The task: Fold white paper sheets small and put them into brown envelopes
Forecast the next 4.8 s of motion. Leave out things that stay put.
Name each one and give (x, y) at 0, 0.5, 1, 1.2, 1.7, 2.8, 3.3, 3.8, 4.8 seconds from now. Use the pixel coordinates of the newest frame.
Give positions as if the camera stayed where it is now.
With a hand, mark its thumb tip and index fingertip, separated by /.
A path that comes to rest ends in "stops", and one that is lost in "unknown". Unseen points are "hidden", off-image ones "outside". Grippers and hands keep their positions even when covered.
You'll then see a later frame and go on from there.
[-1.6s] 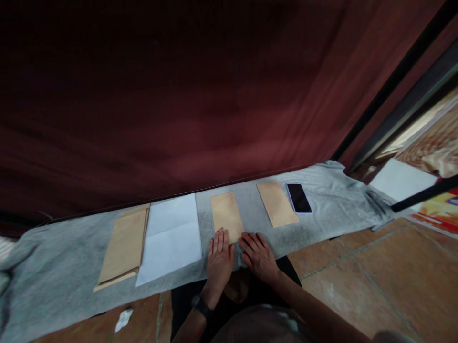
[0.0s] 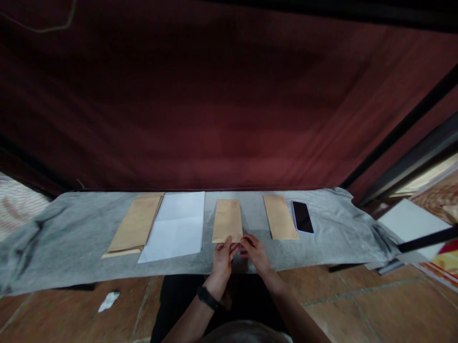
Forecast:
brown envelope: (228, 220) (232, 222) (233, 222) (233, 222) (233, 222) (233, 222) (233, 222) (234, 221) (238, 222)
left hand: (232, 235)/(231, 242) (238, 254)/(240, 247) (235, 262)/(238, 243) (233, 262)/(238, 243) (237, 248)/(239, 234) (237, 264)/(238, 244) (231, 260)/(229, 245) (227, 241)/(221, 230) (233, 243)/(226, 233)
right hand: (241, 239)/(241, 239) (245, 239)/(247, 241) (239, 254)/(236, 242) (236, 261)/(235, 245) (239, 261)/(239, 245) (241, 261)/(240, 245) (239, 262)/(239, 245) (235, 258)/(234, 245) (245, 246)/(241, 250)

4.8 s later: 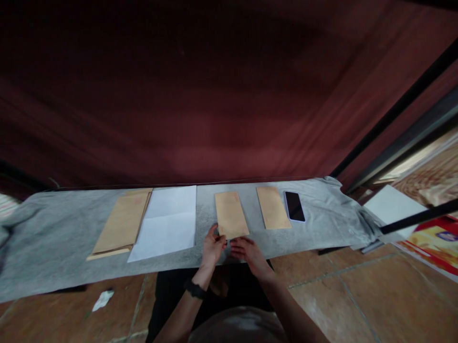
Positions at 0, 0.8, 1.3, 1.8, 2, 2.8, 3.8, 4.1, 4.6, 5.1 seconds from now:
left hand: (226, 236)/(219, 226) (239, 229)/(239, 218) (242, 208)/(240, 198) (240, 236)/(241, 222) (241, 250)/(238, 230) (235, 264)/(234, 239) (226, 261)/(228, 241) (225, 260)/(227, 240) (226, 261)/(228, 241) (229, 243)/(229, 234)
right hand: (238, 238)/(234, 242) (237, 253)/(234, 240) (237, 251)/(233, 237) (238, 253)/(235, 240) (239, 254)/(235, 239) (232, 253)/(231, 235) (232, 229)/(230, 217) (232, 212)/(232, 205) (233, 235)/(233, 221) (244, 236)/(243, 229)

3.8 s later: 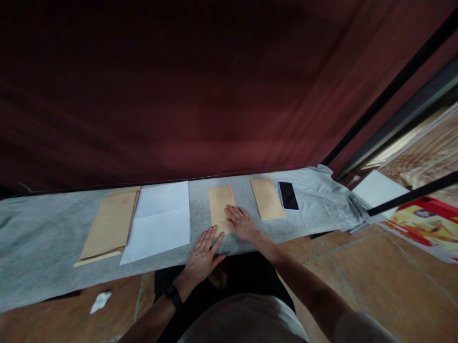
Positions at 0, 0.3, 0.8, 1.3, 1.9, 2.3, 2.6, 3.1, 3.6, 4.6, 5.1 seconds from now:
brown envelope: (223, 209) (223, 209) (223, 209) (224, 208) (208, 206) (212, 214) (216, 214) stops
left hand: (223, 254)/(224, 235) (222, 254)/(223, 234) (223, 254)/(223, 235) (225, 237)/(225, 228) (215, 220)/(220, 226) (221, 228)/(226, 236) (224, 238)/(230, 244) (228, 251)/(229, 233) (233, 254)/(231, 234) (222, 260)/(216, 238) (223, 259)/(217, 237)
right hand: (228, 223)/(225, 211) (226, 206)/(226, 199) (229, 228)/(228, 214) (239, 229)/(238, 222) (231, 225)/(228, 225) (230, 230)/(231, 233) (232, 232)/(234, 235) (234, 232)/(235, 236) (235, 245)/(230, 235) (233, 251)/(233, 234) (225, 253)/(223, 237)

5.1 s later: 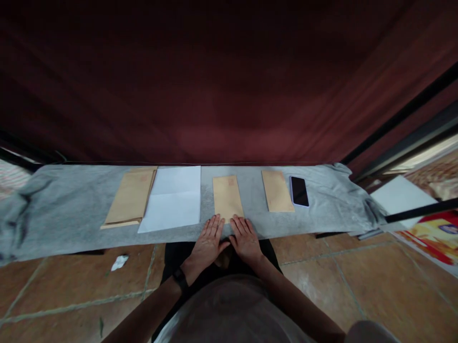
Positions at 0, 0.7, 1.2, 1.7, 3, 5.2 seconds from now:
brown envelope: (228, 198) (228, 198) (228, 198) (228, 198) (242, 196) (232, 197)
left hand: (228, 241)/(224, 221) (239, 205)/(238, 194) (239, 199)/(238, 187) (224, 226)/(222, 212) (235, 212)/(228, 205) unknown
right hand: (230, 237)/(229, 221) (232, 237)/(230, 221) (231, 236)/(230, 220) (229, 237)/(229, 221) (240, 215)/(239, 218) (235, 231)/(232, 217)

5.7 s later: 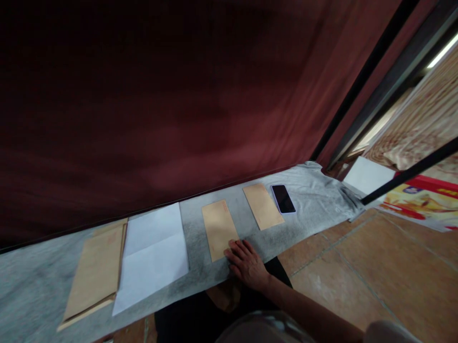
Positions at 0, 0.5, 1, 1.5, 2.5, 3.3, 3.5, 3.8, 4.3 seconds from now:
brown envelope: (220, 229) (220, 229) (220, 229) (220, 229) (220, 229) (223, 227) (223, 226) (221, 225) (261, 203)
right hand: (231, 269)/(225, 253) (232, 269)/(226, 254) (240, 265)/(233, 250) (229, 251)/(223, 240) (243, 256)/(241, 244) (233, 249)/(236, 246) (235, 249)/(238, 246) (239, 248)/(241, 247) (264, 223)/(267, 227)

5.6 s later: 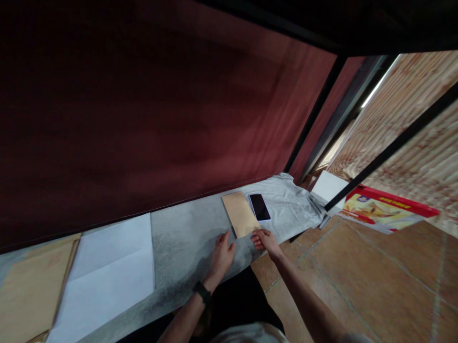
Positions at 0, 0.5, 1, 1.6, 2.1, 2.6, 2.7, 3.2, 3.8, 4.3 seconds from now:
white paper sheet: (110, 273) (110, 273) (110, 273) (110, 273) (110, 273) (110, 275) (110, 276) (173, 266) (196, 260) (196, 259)
left hand: (233, 242)/(232, 233) (237, 238)/(238, 228) (238, 240)/(238, 230) (237, 238)/(238, 230) (172, 286)/(158, 271) (136, 316)/(138, 296) (129, 322)/(138, 298) (200, 296)/(209, 274) (176, 265)/(173, 250) (178, 248)/(173, 241)
right hand: (256, 229)/(253, 234) (259, 230)/(257, 228) (260, 231)/(259, 227) (261, 232)/(260, 225) (215, 263)/(210, 249) (206, 269)/(200, 256) (206, 269)/(200, 256) (208, 246)/(205, 245) (217, 239)/(215, 229) (211, 235)/(207, 226)

